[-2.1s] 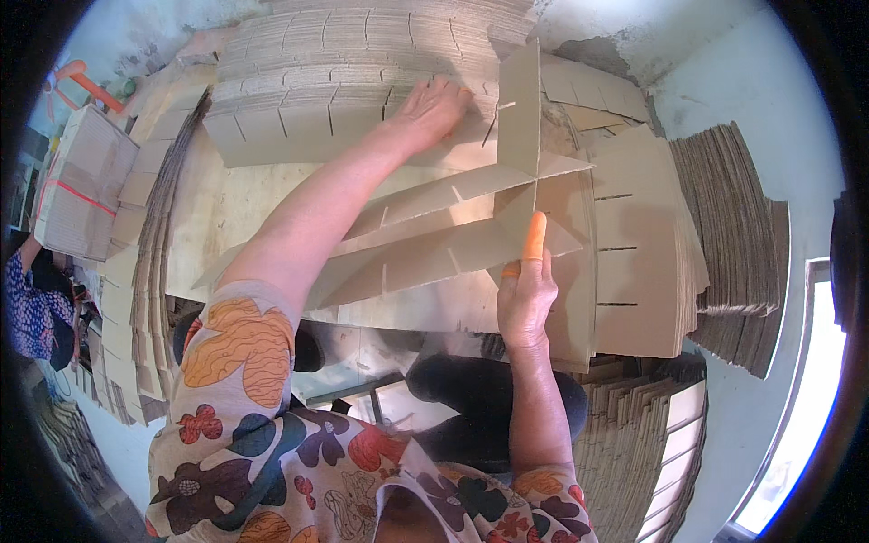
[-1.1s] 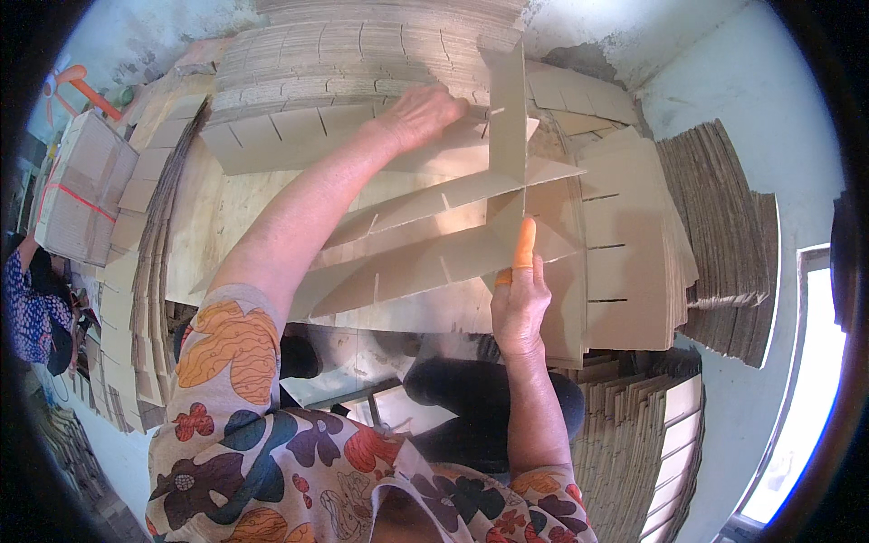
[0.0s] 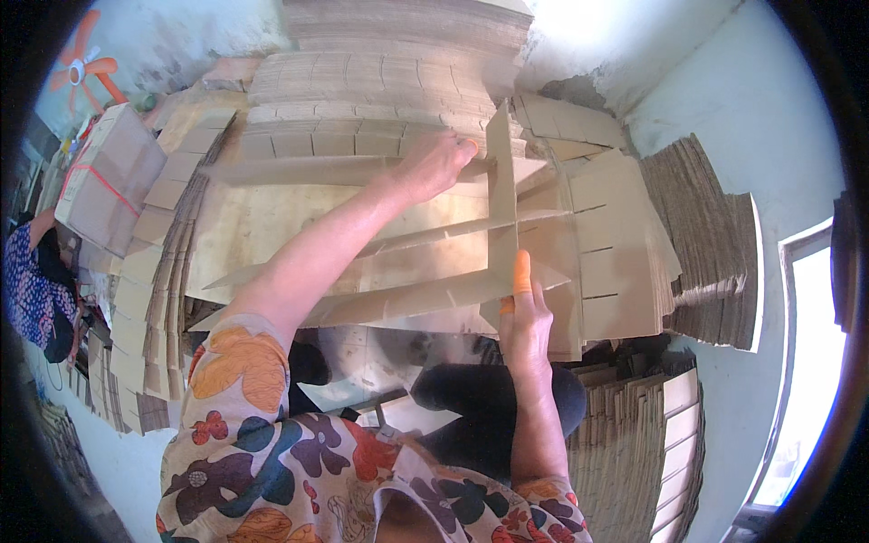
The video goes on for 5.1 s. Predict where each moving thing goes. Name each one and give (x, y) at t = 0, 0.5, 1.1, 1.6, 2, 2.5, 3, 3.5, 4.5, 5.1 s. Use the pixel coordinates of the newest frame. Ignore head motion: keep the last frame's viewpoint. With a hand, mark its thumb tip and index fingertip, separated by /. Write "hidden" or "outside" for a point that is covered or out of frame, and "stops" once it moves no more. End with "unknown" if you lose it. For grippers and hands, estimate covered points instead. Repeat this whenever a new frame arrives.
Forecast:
cardboard divider grid: (421, 251) (390, 264) (378, 261) (396, 269) (382, 269) (382, 268) (361, 264) (344, 266) stops
long slotted cardboard strip: (373, 171) (351, 196) (357, 200) (363, 203) (332, 206) stops
short slotted cardboard strip: hidden hidden hidden hidden (623, 247) (615, 249) (563, 243) (580, 219) (469, 238) (435, 260)
left hand: (453, 157)/(459, 154) (442, 195)/(436, 188) (302, 212)/(309, 182) (305, 229)/(306, 189) (316, 275)/(312, 241) (344, 295)/(342, 264) (367, 292)/(369, 279) (384, 298)/(387, 274) (425, 291)/(419, 287) (424, 292)/(424, 284)
right hand: (513, 302)/(525, 252) (495, 309)/(500, 267) (567, 297)/(594, 271) (559, 300)/(573, 280) (613, 271)/(641, 258) (624, 273)/(651, 263) (594, 258)/(601, 256) (605, 250)/(607, 255) (513, 252)/(516, 211) (473, 264)/(476, 247)

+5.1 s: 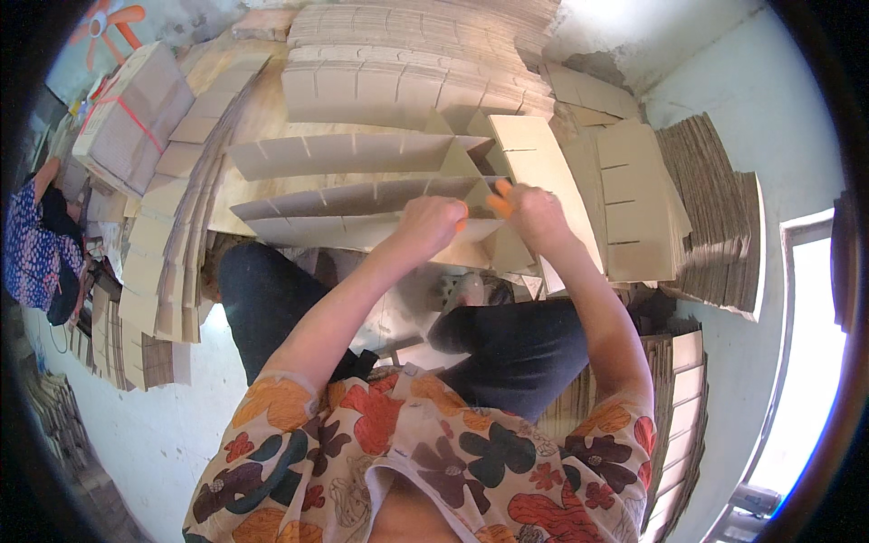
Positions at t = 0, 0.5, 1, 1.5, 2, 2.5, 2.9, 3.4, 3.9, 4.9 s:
cardboard divider grid: (380, 194) (386, 188) (377, 192) (367, 191) (362, 190) (367, 194) (384, 196) (378, 200) (360, 193) (355, 186)
short slotted cardboard strip: (550, 183) (549, 199) (606, 161) (462, 169) (446, 166) (435, 198) stops
short slotted cardboard strip: hidden hidden (537, 211) (537, 211) (537, 211) (537, 211) (552, 209) (609, 191) (378, 186) (363, 166)
left hand: (458, 225)/(459, 217) (428, 230)/(427, 201) (408, 229)/(405, 203) (406, 230)/(402, 232) (407, 220)/(407, 220) (412, 232)/(410, 205) (352, 232)/(347, 201) (354, 229)/(345, 200) (369, 235)/(368, 233) (374, 228)/(375, 226)
right hand: (506, 201)/(509, 186) (572, 217)/(578, 221) (629, 191)/(634, 174) (496, 189)/(500, 147) (484, 187)/(479, 155) (530, 184)/(543, 163) (572, 216)/(580, 223) (631, 195)/(633, 187) (462, 173)/(470, 129) (427, 178)/(423, 152)

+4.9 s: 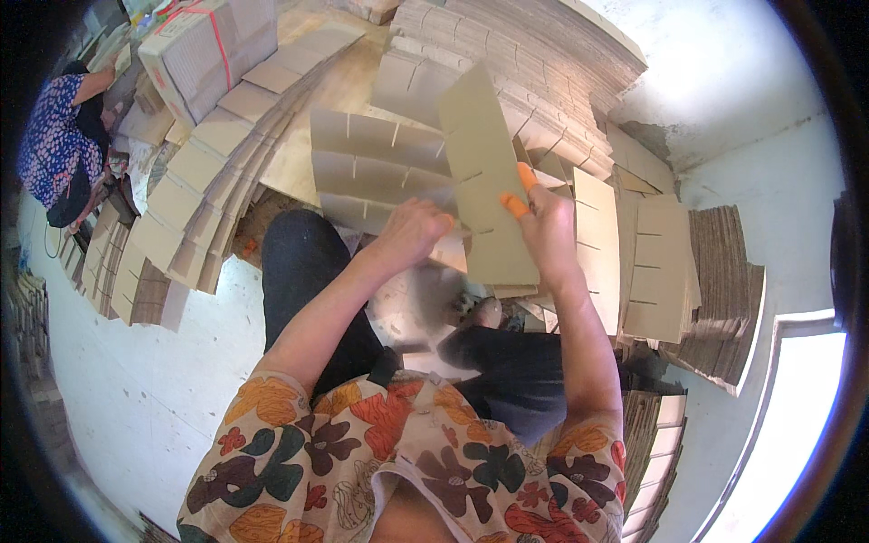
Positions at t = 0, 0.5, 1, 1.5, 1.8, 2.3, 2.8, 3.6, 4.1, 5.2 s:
cardboard divider grid: (434, 187) (440, 190) (446, 199) (462, 205) (458, 203) (453, 205) (454, 202) (419, 193) (416, 193) (436, 192)
short slotted cardboard strip: (486, 176) (474, 190) (461, 209) stops
short slotted cardboard strip: (597, 244) (597, 244) (597, 244) (588, 251) (596, 251) (628, 234) (647, 236) (456, 170) (448, 165) (424, 172)
left hand: (440, 232)/(442, 231) (440, 228)/(437, 230) (438, 231)/(447, 219) (386, 226)/(393, 193) (381, 221)/(389, 192) (395, 216)/(397, 191) (391, 216)/(392, 190) (388, 218)/(394, 214) (393, 212)/(393, 213) (387, 207)/(393, 208)
right hand: (512, 203)/(515, 178) (493, 220)/(508, 196) (480, 253)/(481, 236) (602, 275)/(612, 277) (620, 271)/(615, 274) (655, 252)/(657, 271) (667, 268)/(665, 270) (485, 185)/(496, 154) (469, 167)/(478, 136) (439, 185)/(447, 183)

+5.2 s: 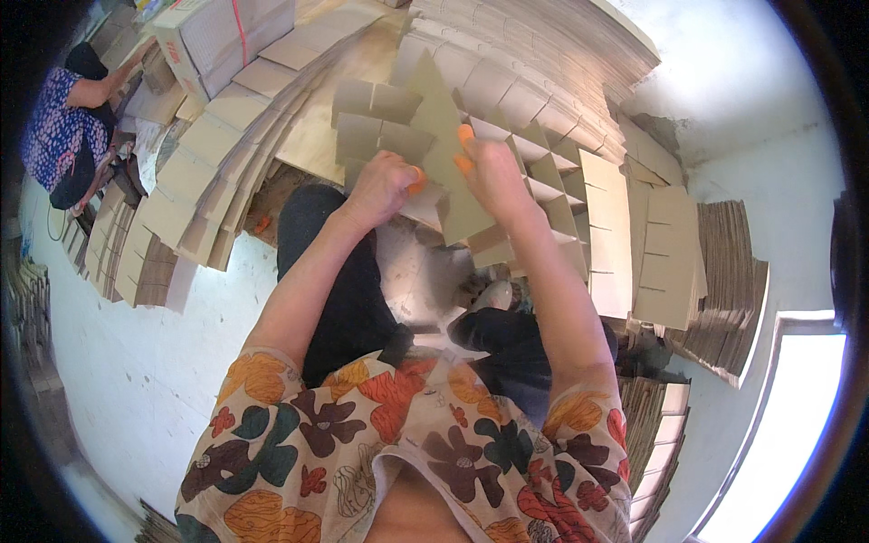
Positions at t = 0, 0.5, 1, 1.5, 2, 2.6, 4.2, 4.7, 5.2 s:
short slotted cardboard strip: (445, 149) (441, 149) (430, 167) (432, 169) (432, 169) (432, 169) hidden hidden hidden
short slotted cardboard strip: (607, 231) (607, 231) (607, 231) (601, 236) (617, 234) (529, 153) (384, 164) (383, 159) hidden
left hand: (406, 184)/(412, 185) (407, 180)/(410, 180) (408, 187)/(412, 181) (382, 193)/(387, 154) (381, 187)/(383, 151) (371, 181)/(373, 162) (373, 176)/(375, 168) (368, 188)/(375, 156) (416, 157)/(445, 115)
right hand: (459, 163)/(467, 161) (463, 176)/(470, 157) (443, 214)/(446, 187) (611, 252)/(642, 249) (642, 252)/(638, 250) (558, 164)/(582, 125) (392, 159)/(394, 154) (390, 123)/(412, 109) (480, 174)/(489, 158)

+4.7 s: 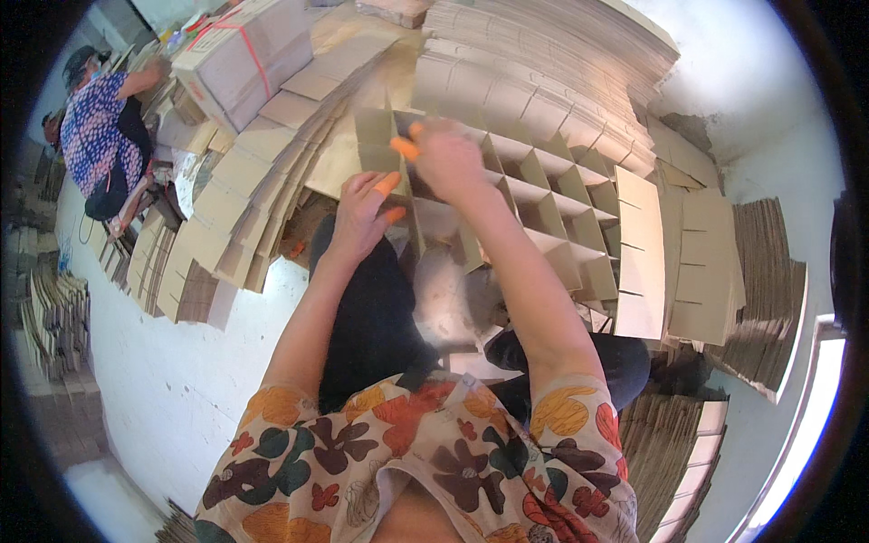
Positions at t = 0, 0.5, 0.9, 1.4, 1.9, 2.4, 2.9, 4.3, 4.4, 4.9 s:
cardboard divider grid: (489, 190) (479, 196) (489, 215) (465, 191) (288, 84) (260, 126) stops
short slotted cardboard strip: (639, 251) (639, 251) (631, 251) (695, 230) (666, 247) (656, 190) (574, 143) (659, 168) (656, 170) (668, 171)
long slotted cardboard strip: hidden hidden hidden hidden hidden hidden hidden (570, 158) (565, 161) (573, 197)
left hand: (395, 212)/(398, 180) (442, 178)/(467, 134) (444, 173)/(458, 161) (396, 180)/(407, 161) (235, 159)/(227, 144) (340, 139)/(326, 126) (531, 122)/(530, 121) (620, 190)/(625, 191) (624, 202)/(627, 197) (595, 139)/(602, 129)
right hand: (411, 147)/(432, 131) (505, 192)/(515, 175) (632, 229)/(635, 236) (709, 227)/(708, 236) (688, 239)/(690, 254) (685, 200)/(693, 193) (583, 196)/(602, 169) (648, 215)/(668, 190) (645, 220)/(666, 193) (643, 231)/(675, 197)

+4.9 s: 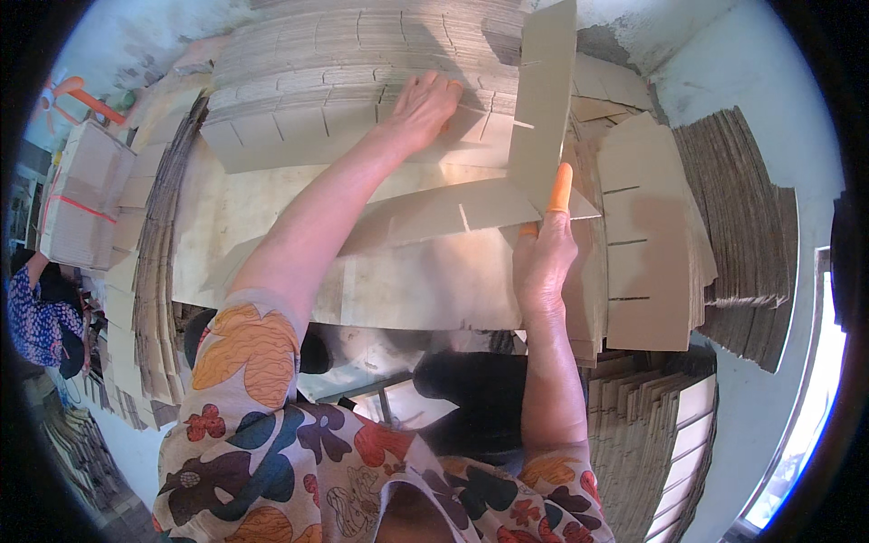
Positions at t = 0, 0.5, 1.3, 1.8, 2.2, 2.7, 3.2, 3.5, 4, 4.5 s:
short slotted cardboard strip: (543, 129) (533, 128) (517, 143) (521, 145) (521, 146) (528, 148) (516, 159) (518, 156) (512, 209) (488, 261)
long slotted cardboard strip: (407, 221) (403, 230) (395, 249) (393, 257) (402, 256) (403, 260) (399, 265) (398, 268) (388, 311) (355, 293)
long slotted cardboard strip: (353, 132) (362, 142) (375, 151) (396, 206) (401, 200) (402, 202) (396, 202) (393, 202) (376, 231) (340, 232)
long slotted cardboard strip: hidden hidden (336, 126) (336, 126) (345, 127) (345, 129) (353, 131) (361, 133) (364, 157) (333, 207)
left hand: (442, 114)/(449, 96) (453, 121)/(462, 121) (463, 139)/(468, 138) (462, 118)/(455, 85) (447, 112)/(454, 103) (455, 104)/(459, 99) (459, 97)/(466, 92) (460, 94)/(468, 90) (454, 131)/(456, 126) (373, 210)/(369, 174)
right hand: (532, 225)/(566, 165) (532, 227)/(559, 164) (520, 236)/(544, 173) (511, 248)/(546, 193) (515, 252)/(541, 199) (527, 256)/(549, 200) (515, 258)/(537, 203) (517, 262)/(543, 200) (522, 310)/(536, 245) (560, 274)/(576, 255)

